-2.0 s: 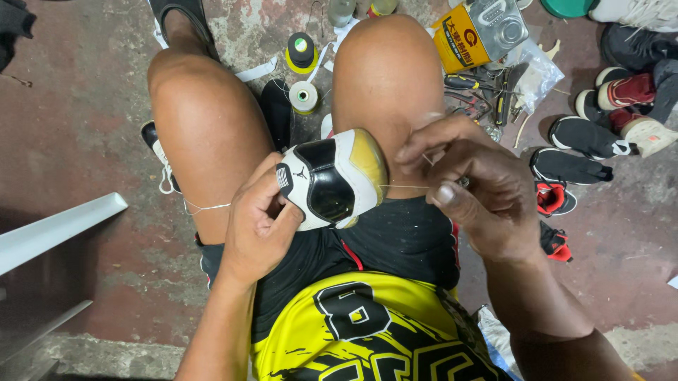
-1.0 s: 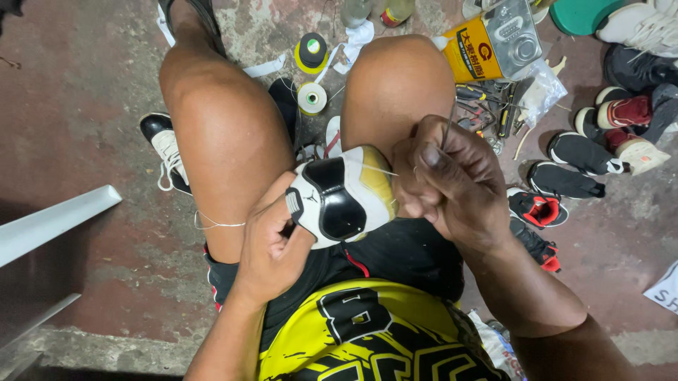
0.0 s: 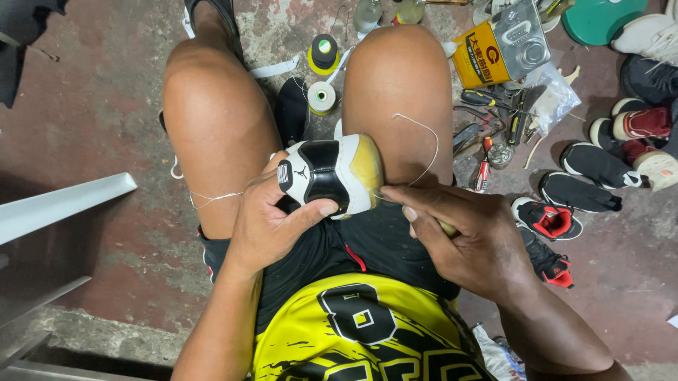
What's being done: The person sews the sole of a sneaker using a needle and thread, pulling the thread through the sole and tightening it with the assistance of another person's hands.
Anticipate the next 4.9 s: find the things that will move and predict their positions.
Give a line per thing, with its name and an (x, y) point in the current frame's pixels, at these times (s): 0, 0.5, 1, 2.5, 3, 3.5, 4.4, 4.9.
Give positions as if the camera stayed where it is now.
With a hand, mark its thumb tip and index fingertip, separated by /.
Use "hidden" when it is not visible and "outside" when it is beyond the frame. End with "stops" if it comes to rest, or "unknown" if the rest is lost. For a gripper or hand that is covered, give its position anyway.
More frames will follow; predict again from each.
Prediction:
white and black sneaker with yellowed sole: (328, 177) (326, 174) (316, 177) (350, 186) (334, 186) (338, 184) (329, 186) (303, 175)
stitching awl with brass-colored handle: (434, 219) (381, 196) (375, 195) (456, 195) (391, 197) (404, 195) (428, 191) (475, 205)
white sewing thread: (434, 143) (434, 143) (434, 143) (299, 233) (437, 127) (439, 129) (418, 186) (400, 190)
left hand: (334, 208)/(327, 179) (336, 211)/(327, 181) (330, 206)/(314, 166) (241, 247)/(246, 249) (311, 205)/(311, 213) (335, 203)/(336, 203) (308, 203)/(308, 206) (236, 208)/(235, 193)
right hand: (415, 219)/(392, 189) (420, 222)/(389, 189) (402, 210)/(397, 200) (428, 192)/(428, 186) (400, 206)/(404, 195) (395, 211)/(403, 201) (391, 210)/(455, 196) (416, 209)/(479, 197)

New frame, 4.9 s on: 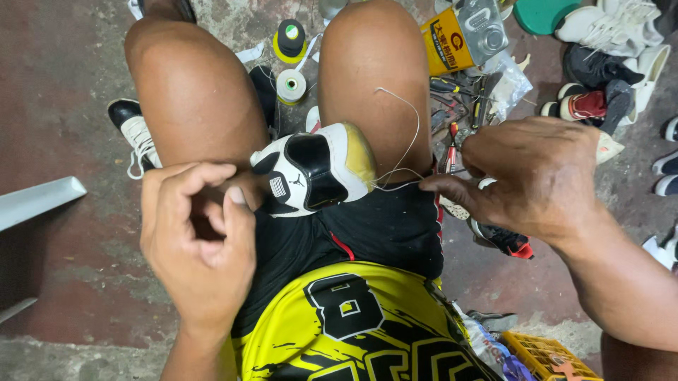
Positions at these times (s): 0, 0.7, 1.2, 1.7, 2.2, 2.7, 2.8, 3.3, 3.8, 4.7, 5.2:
white and black sneaker with yellowed sole: (315, 169) (315, 169) (315, 169) (315, 169) (315, 169) (339, 163) (337, 164) (335, 159) (349, 160) (338, 160) (334, 161)
stitching awl with brass-colored handle: (482, 182) (419, 201) (411, 209) (432, 199) (456, 187) (412, 169) (409, 170) (414, 165) (432, 163) (422, 162) (465, 167)
white sewing thread: (400, 175) (384, 184) (381, 198) (390, 146) (409, 182) (400, 168) (397, 168) (225, 200) (218, 194) (219, 192) (418, 172)
left hand: (243, 192)/(242, 175) (361, 179)/(361, 165) (408, 220)/(405, 130) (411, 218)/(378, 115) (264, 185)/(274, 176) (319, 179)/(306, 179) (312, 181)/(284, 197) (145, 207)/(130, 237) (326, 189)/(320, 178) (318, 173)/(284, 184) (310, 183)/(302, 171)
right hand: (424, 189)/(485, 175) (392, 209)/(400, 181) (394, 217)/(399, 193) (488, 138)/(483, 116) (445, 207)/(436, 155) (369, 199)/(380, 134) (367, 198)/(376, 135) (375, 191)/(378, 131) (387, 189)/(393, 128) (396, 198)/(410, 127) (453, 161)/(448, 183)

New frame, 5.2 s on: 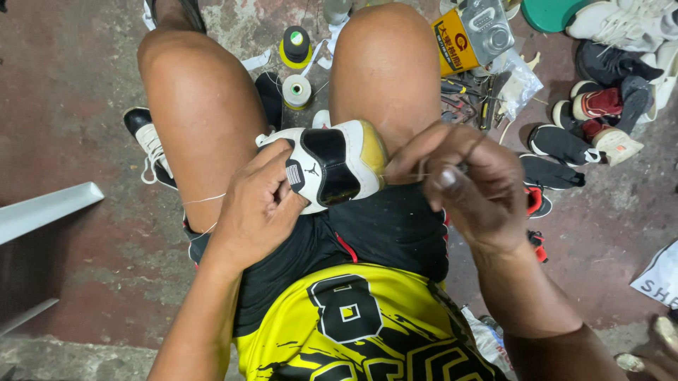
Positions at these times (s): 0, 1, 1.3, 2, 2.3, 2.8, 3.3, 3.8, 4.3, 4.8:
white and black sneaker with yellowed sole: (326, 166) (309, 163) (321, 163) (320, 165) (312, 164) (305, 164) (304, 178) (319, 176) (311, 186) (318, 182)
stitching awl with brass-colored handle: (450, 169) (463, 122) (437, 201) (382, 180) (374, 181) (396, 189) (421, 197) (437, 177) hidden hidden
white sewing thread: (405, 176) (405, 142) (421, 125) (421, 125) (421, 125) (421, 125) (204, 211) (302, 208) (416, 116) (428, 122)
left hand: (303, 189)/(295, 178) (316, 200)/(304, 168) (319, 188)/(311, 158) (323, 195)/(312, 166) (325, 199)/(303, 193) (325, 194)/(306, 193) (135, 213)/(143, 224) (276, 224)/(266, 220) (289, 204)/(289, 208) (323, 196)/(325, 196)
right hand: (437, 163)/(436, 185) (473, 92)/(440, 96) (414, 192)/(400, 169) (415, 197)/(385, 173) (417, 205)/(392, 180) (373, 181)/(377, 178) (386, 190)/(399, 183) (415, 182)/(413, 172) (390, 196)/(388, 185) (379, 205)/(386, 194)

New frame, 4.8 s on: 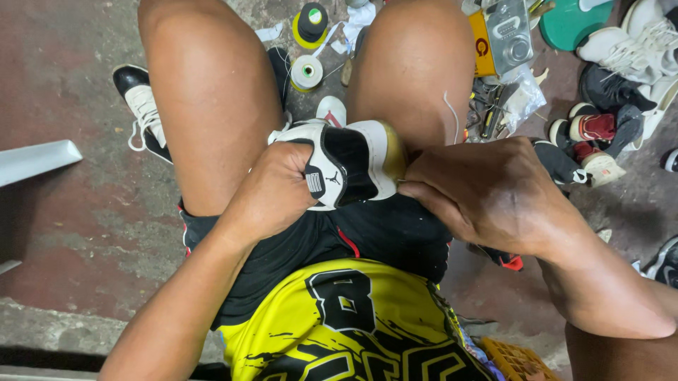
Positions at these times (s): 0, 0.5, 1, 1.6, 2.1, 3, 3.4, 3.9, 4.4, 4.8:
white and black sneaker with yellowed sole: (344, 164) (343, 161) (340, 159) (349, 145) (349, 145) (349, 145) (349, 145) (349, 145) (361, 148) (351, 146)
stitching awl with brass-colored handle: hidden hidden (428, 171) (499, 173) (494, 171) (486, 167) (464, 171) (438, 176) (426, 164) (429, 159)
white sewing thread: (453, 116) (448, 113) (422, 169) (416, 168) (442, 140) (409, 176) (411, 192) (403, 175) (415, 166) (227, 181)
left hand: (341, 180)/(343, 181) (320, 186)/(321, 179) (314, 178)/(311, 180) (265, 168)/(266, 151) (398, 186)/(397, 176) (422, 228)/(405, 118) (435, 220)/(416, 102) (284, 188)/(293, 172) (308, 175)/(274, 200) (152, 177)/(137, 213)
right hand: (406, 195)/(417, 184) (437, 199)/(429, 188) (399, 189)/(460, 182) (450, 176)/(516, 178) (421, 218)/(448, 185) (446, 158)/(459, 148) (482, 177)/(475, 166) (400, 212)/(416, 141) (377, 192)/(388, 122) (384, 183)/(392, 114)

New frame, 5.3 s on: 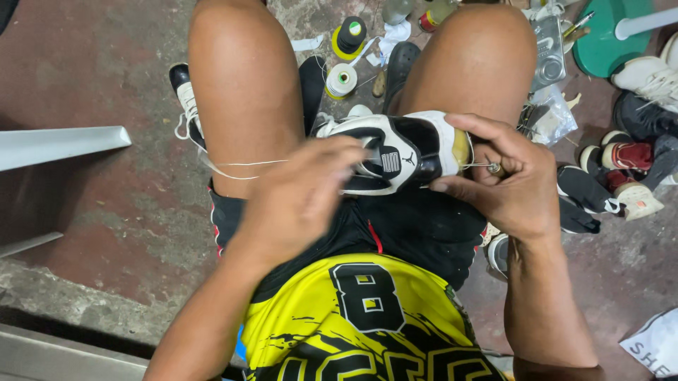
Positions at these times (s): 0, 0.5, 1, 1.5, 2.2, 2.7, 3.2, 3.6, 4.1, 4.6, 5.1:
white and black sneaker with yellowed sole: (397, 153) (401, 144) (406, 148) (401, 142) (371, 136) (378, 134) (383, 142) (381, 144) (370, 144) (361, 147) (362, 158)
stitching awl with brass-colored handle: (489, 167) (455, 171) (466, 164) (518, 163) (418, 93) (472, 147) (475, 198) (430, 173) (421, 177) (453, 177) (485, 178)
white sewing thread: (249, 164) (255, 166) (261, 167) (473, 164) (248, 166) (444, 162) (473, 126) stops
left hand: (334, 179)/(349, 166) (369, 152)/(356, 150) (359, 166)/(332, 169) (361, 166)/(363, 162) (351, 174)/(331, 173) (361, 175)/(366, 154) (365, 179)/(368, 160) (368, 183)/(359, 171) (374, 191)/(344, 185) (372, 188)/(351, 182) (186, 168)/(164, 144)
right hand: (433, 188)/(451, 121) (429, 207)/(479, 102) (441, 195)/(462, 155) (496, 162)/(490, 179) (407, 117)/(418, 136) (487, 165)/(480, 129) (452, 192)/(437, 166) (465, 196)/(442, 165) (458, 198)/(439, 174) (423, 177)/(425, 167) (459, 179)/(460, 169)

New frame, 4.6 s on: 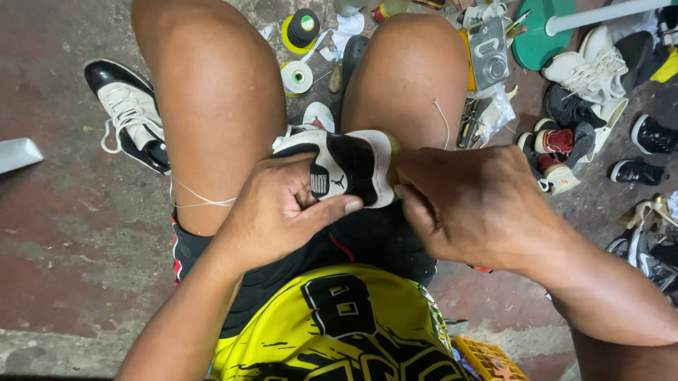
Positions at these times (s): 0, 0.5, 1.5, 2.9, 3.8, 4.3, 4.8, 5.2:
white and black sneaker with yellowed sole: (341, 167) (342, 175) (354, 175) (350, 177) (364, 163) stops
stitching awl with brass-colored handle: (434, 189) (465, 188) hidden hidden (502, 183) (480, 182) (468, 207) (433, 215)
white sewing thread: (445, 125) (445, 125) (450, 118) (447, 116) (405, 177) (418, 171) (400, 199) (386, 207)
left hand: (351, 203)/(327, 197) (136, 209)/(104, 185) (319, 189)/(319, 193) (319, 197)/(329, 193) (271, 196)/(277, 173) (433, 198)/(430, 189) (397, 196)/(401, 166) (412, 229)/(451, 138)
right hand: (405, 191)/(406, 181) (439, 190)/(438, 178) (426, 198)/(433, 188) (419, 213)/(424, 197) (456, 187)/(515, 177) (446, 194)/(492, 183) (436, 216)/(437, 210) (408, 228)/(420, 210)

